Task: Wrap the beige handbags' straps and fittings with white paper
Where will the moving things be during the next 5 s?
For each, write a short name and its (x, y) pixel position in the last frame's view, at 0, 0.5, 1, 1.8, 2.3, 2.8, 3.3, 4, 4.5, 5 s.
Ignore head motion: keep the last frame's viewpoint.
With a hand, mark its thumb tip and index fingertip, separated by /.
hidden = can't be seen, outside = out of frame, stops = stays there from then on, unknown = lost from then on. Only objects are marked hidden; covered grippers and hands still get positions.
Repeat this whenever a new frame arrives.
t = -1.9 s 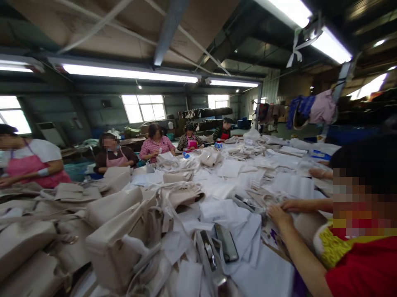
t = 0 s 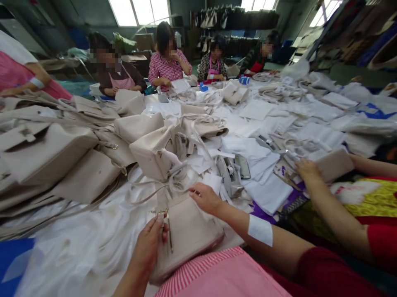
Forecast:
beige handbag with straps: (186, 235) (187, 231) (187, 226) (170, 256) (175, 255) (179, 249) (180, 249) (188, 241) (190, 233) (192, 233)
small white wrapping paper: hidden (206, 183) (195, 177) (139, 230) (152, 240) (155, 226) (159, 227) (172, 221) stops
right hand: (193, 195)/(189, 194) (209, 197)/(213, 194) (186, 183)/(185, 188) (149, 226)/(145, 227) (151, 222)/(160, 223) (160, 221)/(154, 214) (163, 227)/(162, 231) (182, 210)/(180, 212) (240, 182)/(241, 185) (233, 203)/(236, 209)

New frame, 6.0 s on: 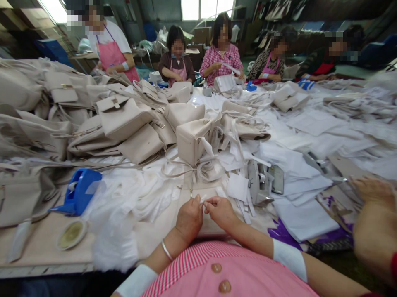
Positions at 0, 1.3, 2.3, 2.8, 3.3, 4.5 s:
beige handbag with straps: (210, 223) (200, 226) (205, 220) (208, 214) (210, 218) (199, 229)
small white wrapping paper: (202, 202) (190, 208) (189, 204) (191, 198) (193, 200) (190, 205)
left hand: (200, 206)/(200, 197) (189, 214)/(192, 218) (186, 213)/(190, 215) (189, 208)/(188, 207) (188, 212)/(188, 216) (185, 212)/(189, 212)
right hand: (206, 204)/(204, 210) (195, 198)/(195, 201) (214, 195)/(211, 187) (275, 195)/(271, 196) (270, 210)/(268, 217) (191, 212)/(189, 215)

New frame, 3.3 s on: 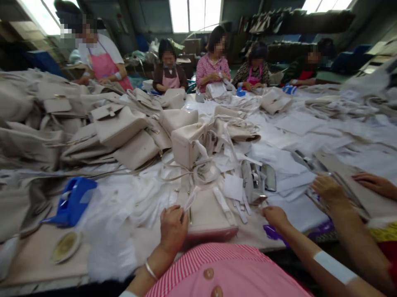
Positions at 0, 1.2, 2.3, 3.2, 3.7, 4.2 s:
beige handbag with straps: (206, 217) (196, 228) (201, 213) (196, 214) (204, 215) (219, 212)
small white wrapping paper: (190, 200) (186, 206) (176, 205) (178, 203) (178, 201) hidden
left hand: (184, 212)/(185, 216) (182, 213)/(186, 212) (169, 198)/(170, 197) (183, 172)/(184, 175) unknown
right hand: (263, 206)/(262, 213) (188, 212)/(186, 215) (206, 195)/(205, 199) (193, 183)/(185, 193) (197, 180)/(195, 178) (193, 224)/(177, 221)

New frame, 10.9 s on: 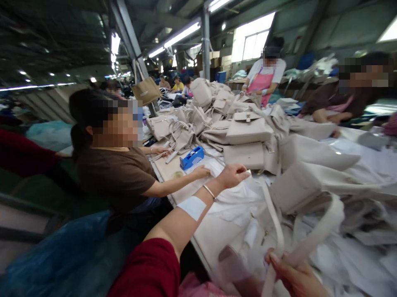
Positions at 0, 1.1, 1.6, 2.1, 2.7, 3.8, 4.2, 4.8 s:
beige handbag with straps: (267, 264) outside outside (279, 270) (273, 257) outside outside outside
long translucent white paper sleeve: (233, 239) (229, 265) (246, 251) (235, 253) (226, 255) outside outside (248, 295)
left hand: (252, 174)/(249, 175) (228, 226)/(217, 204) (232, 193)/(230, 186) unknown
right hand: (273, 257)/(267, 266) (261, 284)/(252, 285) (277, 268)/(270, 269) (284, 248)/(278, 250) (277, 240)/(272, 243) (324, 294)/(303, 287) outside (335, 270)/(316, 269)

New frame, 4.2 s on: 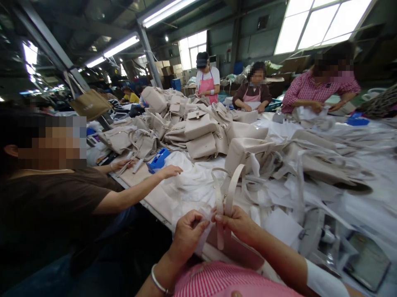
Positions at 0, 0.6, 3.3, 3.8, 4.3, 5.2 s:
beige handbag with straps: (234, 239) (233, 229) (225, 231) (236, 228) (237, 225) (235, 230)
long translucent white paper sleeve: (200, 233) (199, 231) (199, 243) (204, 237) stops
left hand: (208, 222)/(206, 224) (206, 218)/(204, 226) (207, 214)/(209, 214) (212, 212)/(212, 218) (215, 214)/(216, 221) (212, 219)/(213, 229)
right hand: (215, 220)/(211, 219) (232, 186)/(229, 193) (219, 213)/(221, 218) (238, 177)/(232, 184) (235, 179)/(229, 184) (218, 204)/(210, 200)

